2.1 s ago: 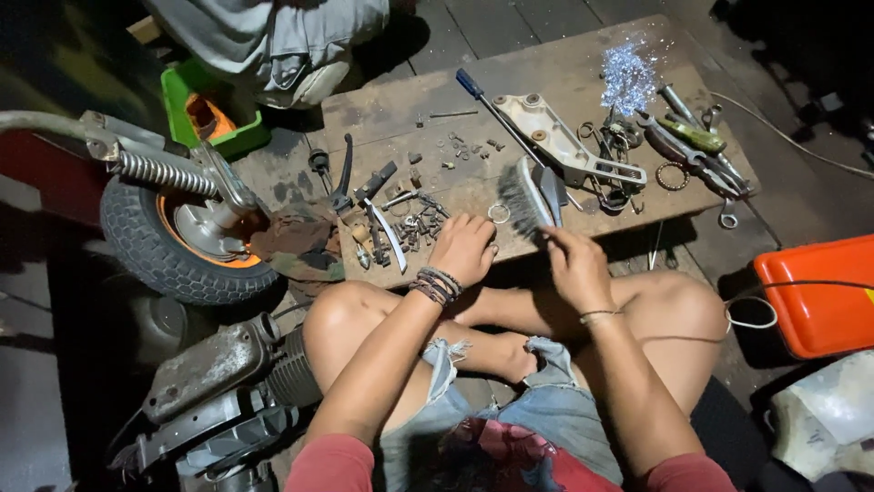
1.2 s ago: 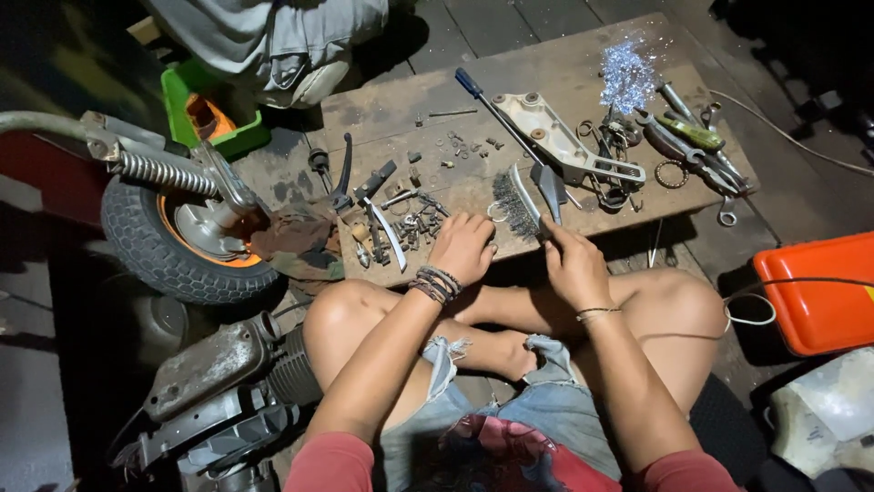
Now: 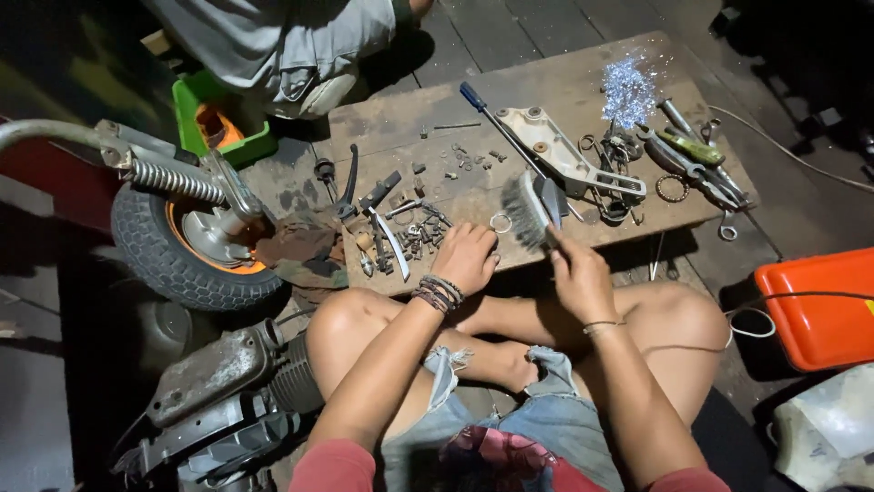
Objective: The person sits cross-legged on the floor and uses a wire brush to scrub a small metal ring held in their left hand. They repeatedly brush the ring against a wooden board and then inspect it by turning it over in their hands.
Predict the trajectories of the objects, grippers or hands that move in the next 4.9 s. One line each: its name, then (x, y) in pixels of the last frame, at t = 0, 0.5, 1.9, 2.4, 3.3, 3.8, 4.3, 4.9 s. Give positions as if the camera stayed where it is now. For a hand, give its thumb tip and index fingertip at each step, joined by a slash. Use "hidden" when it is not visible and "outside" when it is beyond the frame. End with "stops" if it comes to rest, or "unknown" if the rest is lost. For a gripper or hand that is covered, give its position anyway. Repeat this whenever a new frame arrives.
wire brush with red handle: (539, 219) (542, 215) (526, 221) (541, 211) (541, 209) (519, 224) (539, 206) (545, 211)

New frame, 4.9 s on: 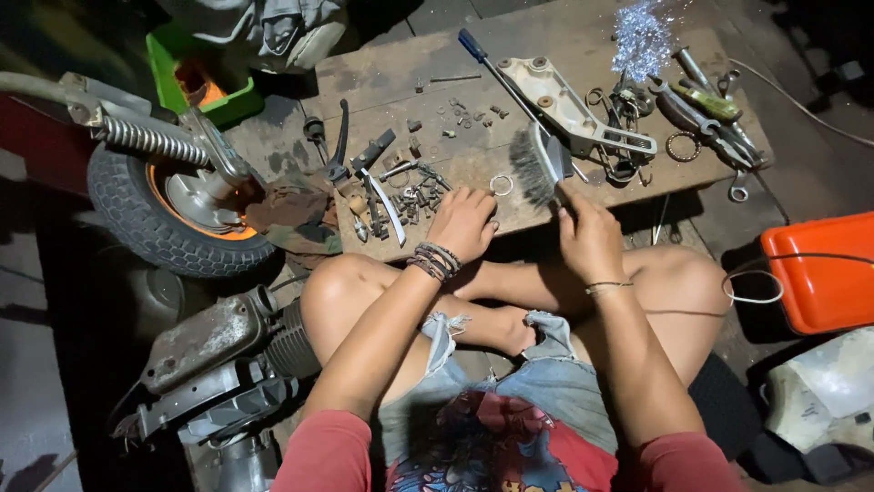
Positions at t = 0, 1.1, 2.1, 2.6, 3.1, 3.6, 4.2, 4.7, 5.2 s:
wire brush with red handle: (549, 175) (545, 179) (545, 173) (533, 188) (539, 178) (541, 179) (538, 183) (530, 188) (554, 175)
right hand: (559, 213)/(560, 193) (560, 218)/(556, 192) (562, 216)/(559, 186) (553, 227)/(549, 202) (552, 221)/(548, 191) (556, 219)/(553, 192) (556, 222)/(553, 199) (549, 229)/(547, 205) (567, 219)/(567, 196)

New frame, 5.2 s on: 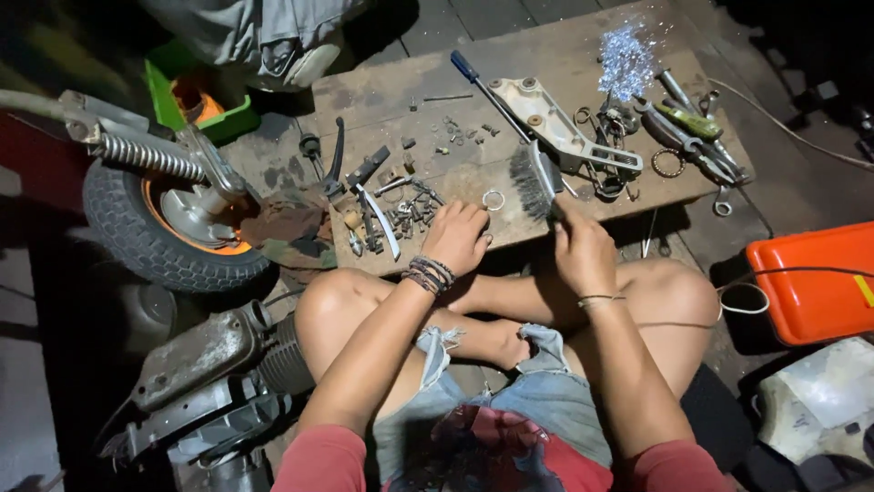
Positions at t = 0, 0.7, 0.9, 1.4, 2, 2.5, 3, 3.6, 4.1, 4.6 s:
wire brush with red handle: (545, 187) (532, 195) (539, 190) (527, 199) (600, 176) (595, 175) (519, 196) (515, 195) (532, 182) (529, 182)
right hand: (558, 230)/(557, 208) (547, 236)/(545, 210) (554, 232)/(550, 207) (545, 239)/(543, 214) (596, 219)/(595, 205) (599, 215)/(596, 209) (542, 244)/(528, 208) (546, 247)/(532, 209) (562, 232)/(547, 199) (567, 229)/(549, 200)

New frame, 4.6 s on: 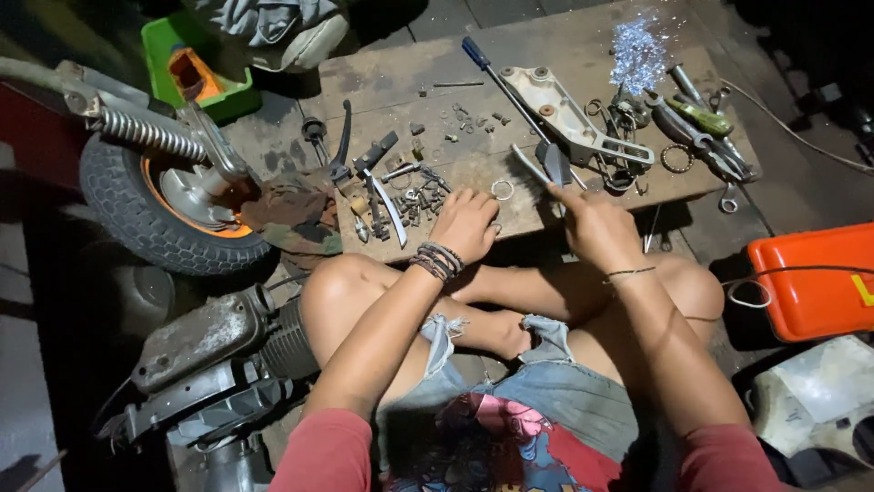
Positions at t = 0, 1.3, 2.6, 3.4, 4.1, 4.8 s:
wire brush with red handle: (537, 172) (522, 187) (541, 169) (525, 183) (540, 173) (532, 188)

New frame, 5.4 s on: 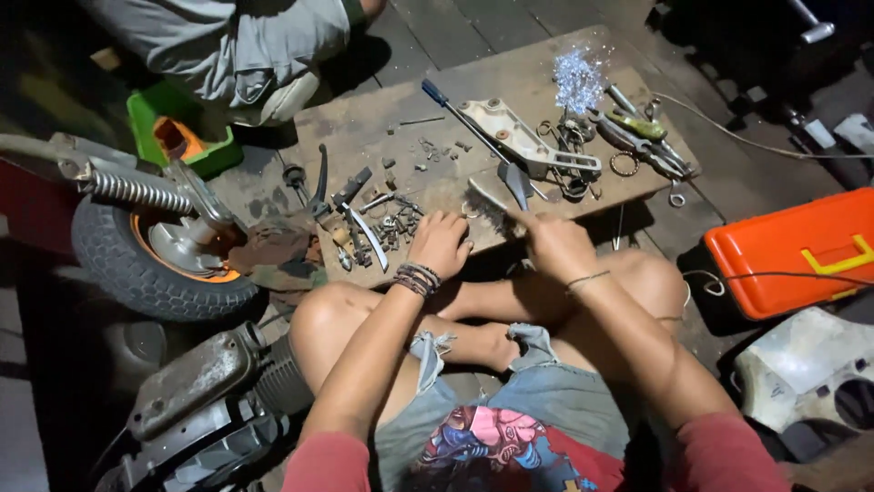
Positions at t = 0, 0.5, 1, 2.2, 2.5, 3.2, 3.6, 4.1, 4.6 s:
wire brush with red handle: (496, 204) (487, 209) (505, 196) (540, 184) (540, 184) (540, 191) (491, 189) (465, 189) (447, 190)
small silver metal ring: (471, 209) (473, 207) (475, 206) (477, 205) (477, 205) (446, 203) (428, 201) (358, 191) (357, 197)
left hand: (470, 246)/(462, 235) (473, 243)/(465, 230) (475, 244)/(467, 230) (462, 221)/(460, 215) (457, 205)/(451, 197) (476, 208)/(467, 191) (436, 205)/(423, 191) (352, 198)/(348, 192) (352, 201)/(350, 201)
right hand: (532, 241)/(515, 216) (530, 237)/(509, 217) (547, 220)/(526, 207) (562, 221)/(559, 188) (553, 228)/(559, 196) (548, 233)/(557, 203) (519, 236)/(509, 198) (493, 224)/(485, 201) (448, 222)/(442, 205)

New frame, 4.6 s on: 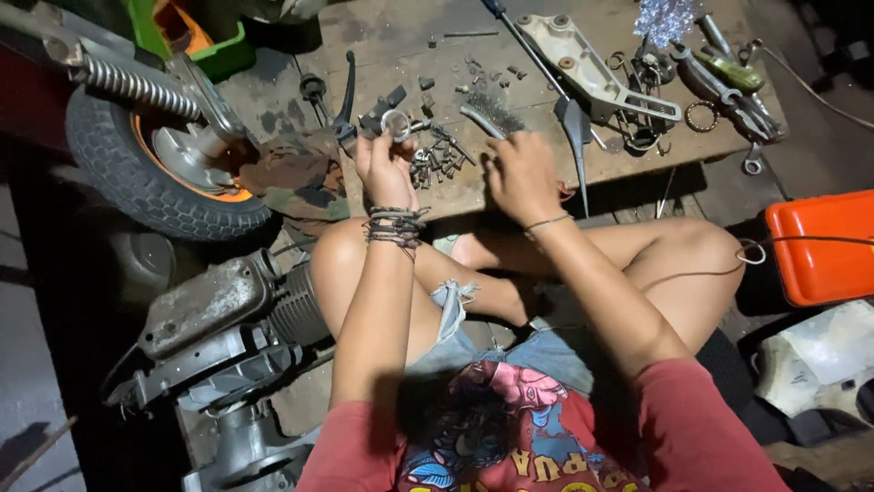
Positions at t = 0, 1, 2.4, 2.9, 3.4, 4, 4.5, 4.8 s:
wire brush with red handle: (493, 127) (508, 158) stops
small silver metal ring: (396, 124) (412, 135) (474, 156) (505, 140) (501, 155) (512, 161) (493, 145) (502, 151)
thin metal pin: (453, 144) hidden (595, 142) (564, 142) (535, 153) (543, 154) (579, 139) (568, 144)
left hand: (387, 127)/(385, 127) (415, 141)/(411, 136) (482, 155)/(479, 157) (496, 151)/(491, 144) (492, 159)/(488, 156) (499, 167)/(498, 166) (483, 154)/(481, 151) (490, 160)/(489, 155)
right hand: (492, 166)/(488, 144) (455, 154)/(465, 152) (594, 152)/(595, 140) (568, 150)/(566, 146) (542, 164)/(545, 148) (551, 163)/(557, 152) (581, 140)/(582, 130) (566, 147)/(573, 138)

